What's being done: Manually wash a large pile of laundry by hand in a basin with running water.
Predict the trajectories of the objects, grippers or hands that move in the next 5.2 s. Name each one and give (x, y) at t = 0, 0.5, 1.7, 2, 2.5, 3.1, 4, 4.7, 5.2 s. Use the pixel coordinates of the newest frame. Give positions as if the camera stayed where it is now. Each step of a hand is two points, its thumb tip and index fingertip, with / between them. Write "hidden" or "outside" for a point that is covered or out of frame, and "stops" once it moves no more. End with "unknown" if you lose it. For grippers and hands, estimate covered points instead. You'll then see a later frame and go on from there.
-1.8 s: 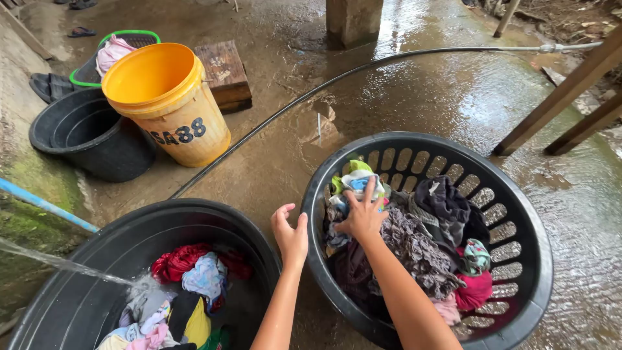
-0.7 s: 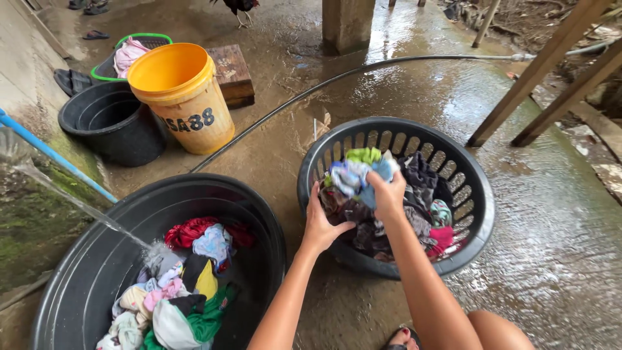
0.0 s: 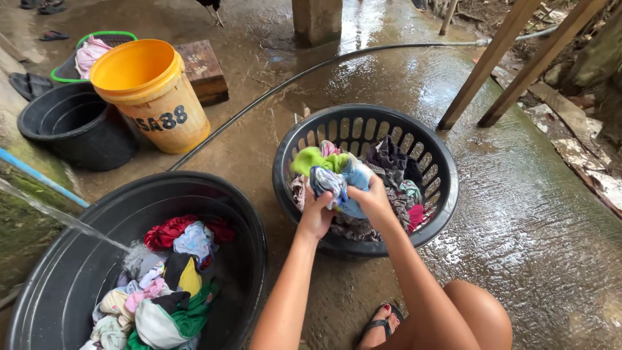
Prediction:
bundle of blue, green and grey patterned clothes: (338, 181) (346, 193) (345, 192) (296, 185) (133, 280) (135, 303) stops
bundle of maroon and dark grey clothes: (384, 173) (384, 173) (384, 173) (384, 173) (384, 173) (384, 173) (384, 173) (364, 197) (364, 202)
left hand: (331, 195)/(324, 169) (349, 200)/(332, 177) (326, 198)/(309, 182) (267, 201)/(259, 191) (99, 316)/(101, 301) (160, 261)/(152, 254) (354, 215)/(338, 185) (350, 217)/(335, 187) (346, 203)/(336, 194)
right hand: (346, 188)/(344, 172) (367, 189)/(373, 171) (373, 188)/(374, 178) (317, 176)/(319, 169) (115, 290)/(106, 253) (167, 263)/(161, 247) (365, 196)/(397, 165) (380, 202)/(397, 183) (379, 200)/(394, 184)

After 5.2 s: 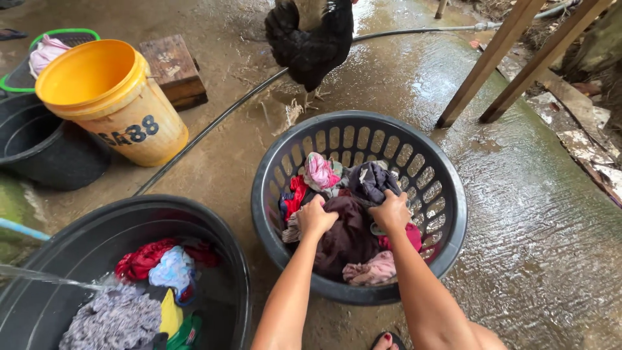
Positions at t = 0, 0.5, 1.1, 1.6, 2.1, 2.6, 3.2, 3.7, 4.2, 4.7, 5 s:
bundle of maroon and dark grey clothes: (354, 216) (343, 200) (186, 263) (191, 280) (168, 253) stops
bundle of red and navy clothes: hidden hidden (332, 236) (332, 236) (332, 236) (332, 236) (332, 236) (337, 237) (338, 230) (318, 206) (215, 200)
magenta garment: (410, 237) (410, 237) (410, 237) (410, 237) (410, 237) (410, 237) (410, 237) (410, 237) (410, 237) (410, 237) (292, 243)
left hand: (334, 214)/(323, 205) (306, 195)/(303, 187) (133, 294)/(148, 269) (160, 292)/(155, 288) (175, 255)/(155, 264) (278, 214)/(274, 204) (324, 261)/(317, 233) (315, 261)/(314, 244) (325, 227)/(312, 221) (290, 211)/(283, 199) (178, 228)/(174, 212)
right hand: (371, 210)/(385, 191) (354, 198)/(366, 188) (178, 248)/(197, 217) (201, 251)/(202, 239) (222, 252)/(224, 241) (283, 219)/(283, 196) (333, 254)/(346, 205) (337, 249)/(359, 212) (345, 230)/(360, 208) (331, 211)/(344, 174) (229, 219)/(241, 163)

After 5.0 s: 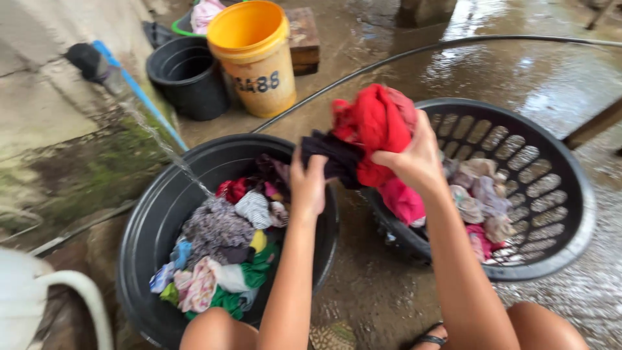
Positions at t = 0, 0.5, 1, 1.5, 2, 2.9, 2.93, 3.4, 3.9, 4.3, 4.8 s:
bundle of red and navy clothes: (362, 138) (276, 185) (280, 256) stops
magenta garment: (401, 199) (381, 203) (362, 208) (346, 183) (269, 195) (265, 229) stops
left hand: (322, 153)/(319, 141) (261, 200)/(246, 192) (325, 215)/(322, 205) (307, 214)/(304, 208) (297, 217)/(294, 213) (416, 188)/(411, 170) (416, 189)/(409, 170) (422, 190)/(399, 157) (429, 187)/(396, 161) (416, 189)/(400, 163) (409, 191)/(401, 176)
right hand: (376, 153)/(399, 110) (297, 193)/(300, 154) (358, 199)/(361, 183) (347, 159)/(348, 149) (279, 171)/(280, 153) (425, 208)/(452, 181) (426, 208)/(454, 182) (431, 214)/(463, 197) (434, 223)/(463, 201) (438, 219)/(458, 212) (444, 215)/(461, 209)

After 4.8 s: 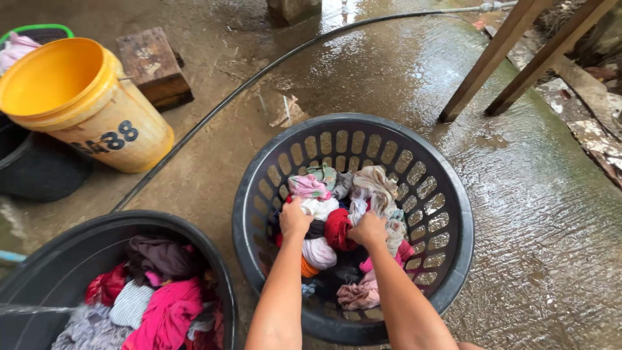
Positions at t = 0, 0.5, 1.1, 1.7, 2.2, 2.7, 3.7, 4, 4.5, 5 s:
bundle of white, red and black clothes: (328, 222) (331, 204) (307, 206) (17, 281) outside outside stops
left hand: (313, 216)/(301, 203) (316, 207)/(301, 189) (265, 223)/(248, 198) outside outside outside (224, 310)/(220, 291) (279, 293)/(276, 276) (304, 282)/(295, 267) (301, 270)/(257, 260)
right hand: (351, 234)/(366, 219) (354, 210)/(369, 215) (338, 206)/(345, 195) outside outside outside (236, 289)/(236, 274) (300, 271)/(306, 261) (312, 290)/(334, 291) (318, 315)/(340, 319)

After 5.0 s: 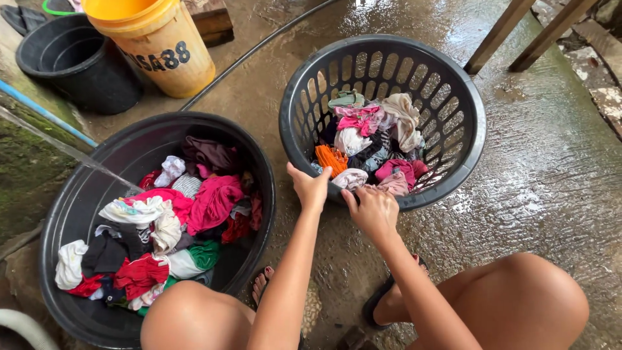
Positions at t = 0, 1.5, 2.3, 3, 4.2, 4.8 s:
black slotted laundry basket: (383, 122) (389, 154) (394, 153) (395, 160) (401, 157) (388, 155)
pale pink cloth: (350, 179) (336, 205) (184, 165) (192, 160) stops
bundle of pink, white and orange clothes: (350, 136) (350, 136) (350, 136) (336, 153) (195, 174) (215, 191)
left hand: (329, 167)/(289, 162) (293, 207)/(278, 188) (292, 206)/(277, 185) (291, 206)/(280, 189) (294, 200)/(273, 184) (291, 203)/(279, 186)
right hand: (343, 192)/(360, 201) (350, 214)/(349, 194) (279, 136)/(286, 115) (333, 169)/(339, 137) (208, 163)/(209, 144) (354, 194)/(380, 160)

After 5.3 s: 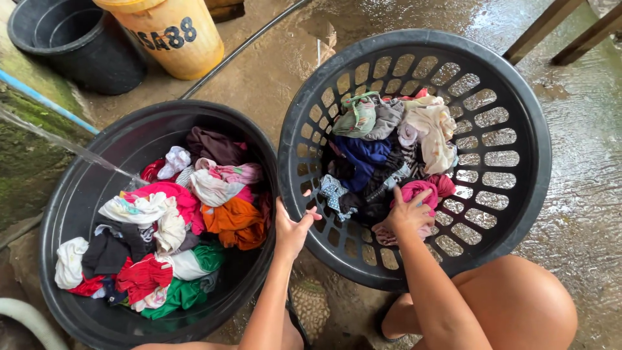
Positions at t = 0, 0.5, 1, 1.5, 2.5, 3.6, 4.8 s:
black slotted laundry basket: (414, 160) (415, 161) (416, 158) (418, 160) (416, 170) (399, 180) (409, 170)
bundle of dusty pink, hot pink and black clothes: (405, 209) (399, 216) (365, 188) (187, 165) (203, 175) stops
left hand: (310, 213)/(298, 192) (310, 211)/(299, 191) (314, 206)/(298, 187) (318, 208)/(292, 186) (310, 227)/(294, 207) (286, 175)/(269, 164) (285, 175)/(268, 163)
right hand: (375, 229)/(401, 183) (394, 203)/(409, 196) (380, 167)/(387, 164) (202, 157)/(204, 110) (325, 217)/(329, 213) (343, 203)/(366, 181) (375, 178)/(387, 168)

